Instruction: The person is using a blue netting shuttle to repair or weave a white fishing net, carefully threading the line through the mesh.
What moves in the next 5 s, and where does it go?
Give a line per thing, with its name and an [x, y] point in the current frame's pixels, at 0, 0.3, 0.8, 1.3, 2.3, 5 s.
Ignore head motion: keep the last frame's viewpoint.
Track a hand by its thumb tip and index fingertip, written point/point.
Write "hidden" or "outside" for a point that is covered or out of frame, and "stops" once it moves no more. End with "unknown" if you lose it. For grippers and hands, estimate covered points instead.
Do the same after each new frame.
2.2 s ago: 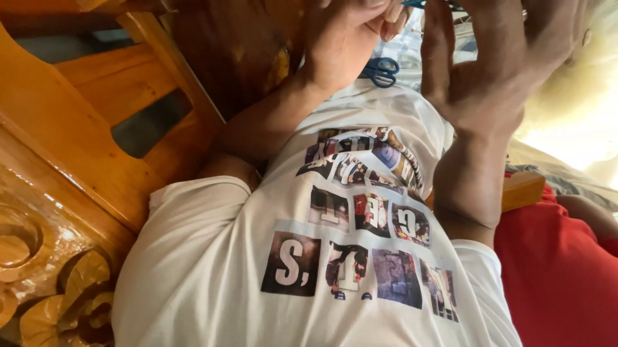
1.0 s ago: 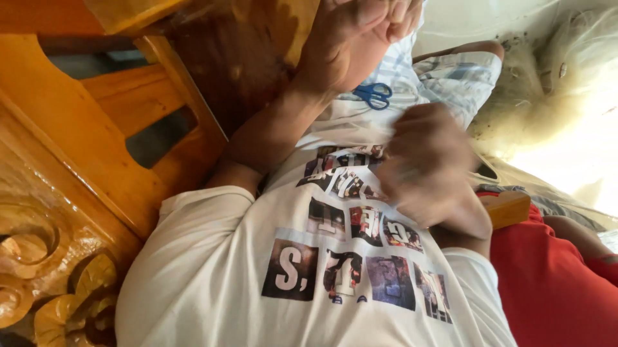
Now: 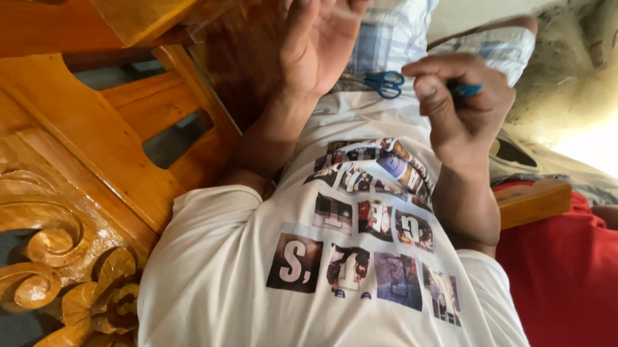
blue netting shuttle: [464, 90] [451, 102] [377, 154] [445, 57] [459, 85] [441, 149]
white fishing net line: [340, 13] [347, 37] [364, 15] [359, 11] [396, 39] hidden
left hand: [312, 3]/[311, 6] [333, 51]/[337, 40] [394, 77]/[366, 48] [397, 88]/[369, 38] [400, 97]/[410, 62] unknown
right hand: [419, 81]/[413, 75] [411, 92]/[408, 80] [373, 153]/[350, 136] [430, 46]/[458, 39] [444, 63]/[458, 68] [405, 130]/[414, 109]

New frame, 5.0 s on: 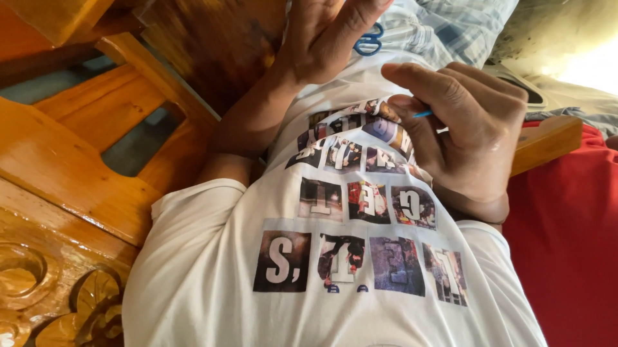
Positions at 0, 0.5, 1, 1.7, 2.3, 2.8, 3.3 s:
blue netting shuttle: [425, 114] [394, 108] [432, 101] [445, 160] outside outside outside
right hand: [382, 98]/[388, 71] [385, 99]/[380, 71] [384, 99]/[382, 78] [399, 189]/[373, 144] outside outside outside

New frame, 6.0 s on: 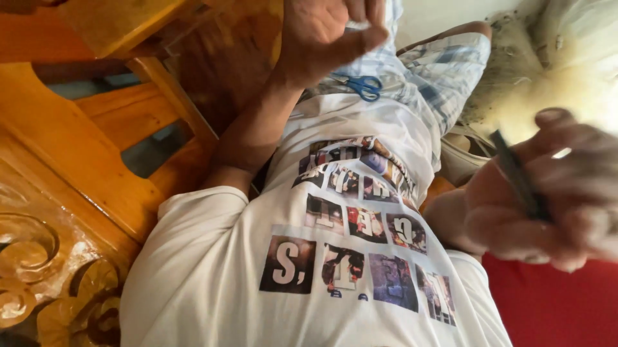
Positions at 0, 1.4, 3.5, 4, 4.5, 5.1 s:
blue netting shuttle: [521, 178] [430, 57] [450, 25] [491, 55] [517, 40] [526, 61]
white fishing net line: hidden [363, 23] hidden [451, 19] outside [463, 27]
left hand: [385, 39]/[352, 31] [375, 24]/[398, 31] outside [430, 14]/outside [450, 14]/outside [450, 37]/[434, 20]
right hand: [570, 265]/[542, 220] [424, 34]/[424, 36] [426, 5]/[417, 9] [483, 33]/[470, 26] [503, 18]/[494, 19] [513, 41]/[507, 43]

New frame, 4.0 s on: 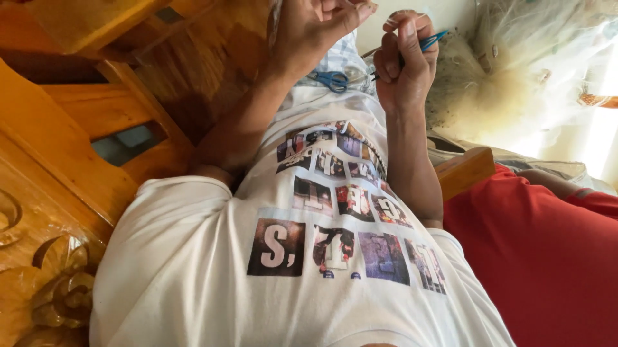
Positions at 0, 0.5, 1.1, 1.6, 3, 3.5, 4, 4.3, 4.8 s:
blue netting shuttle: [423, 45] [444, 34] [455, 50] [443, 54] [421, 73] [425, 56] [431, 55] [436, 55] [446, 53]
white fishing net line: [384, 17] [385, 2] [399, 27] [400, 40] [398, 40] [389, 44] [376, 60] [427, 17] [408, 25]
left hand: [366, 13]/outside [384, 14]/outside [390, 37]/[374, 23] [384, 52]/[387, 47] [386, 57]/[392, 56] [382, 55]/[391, 58] [367, 67]/[366, 69] [424, 14]/[411, 42] [407, 23]/[421, 29]
right hand: [413, 27]/[402, 23] [430, 17]/[423, 18] [441, 35]/[437, 37] [426, 40]/[423, 40] [424, 40]/[421, 45] [407, 40]/[404, 46] [451, 148]/[428, 127] [482, 74]/[504, 53] [447, 49]/[459, 59]

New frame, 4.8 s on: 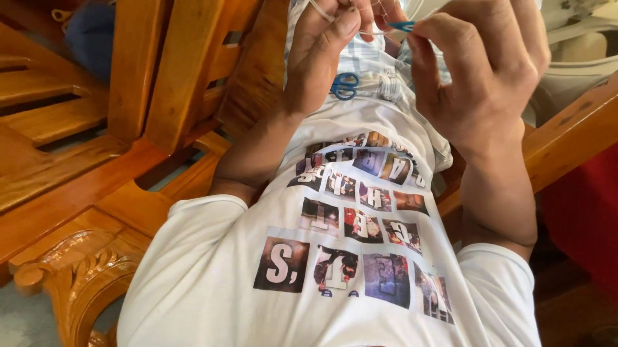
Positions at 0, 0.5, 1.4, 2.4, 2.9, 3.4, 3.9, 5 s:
blue netting shuttle: [408, 27] [409, 45] hidden [380, 55] [372, 107] [366, 147] [351, 167] [415, 81]
white fishing net line: [352, 21] [370, 29] [350, 41] [344, 31] [341, 45] [339, 57] hidden hidden
left hand: [350, 20]/[369, 17] [368, 32]/[402, 39] [360, 56]/[362, 46] [353, 40]/[365, 27] [356, 64]/[356, 51] [351, 73]/[354, 53] unknown
right hand: [411, 19]/[422, 28] [381, 33]/[427, 30] [291, 236]/[285, 226] [397, 46]/[395, 47] [330, 203]/[337, 182] [357, 109]/[356, 97] [345, 129]/[333, 105] [371, 93]/[378, 82]

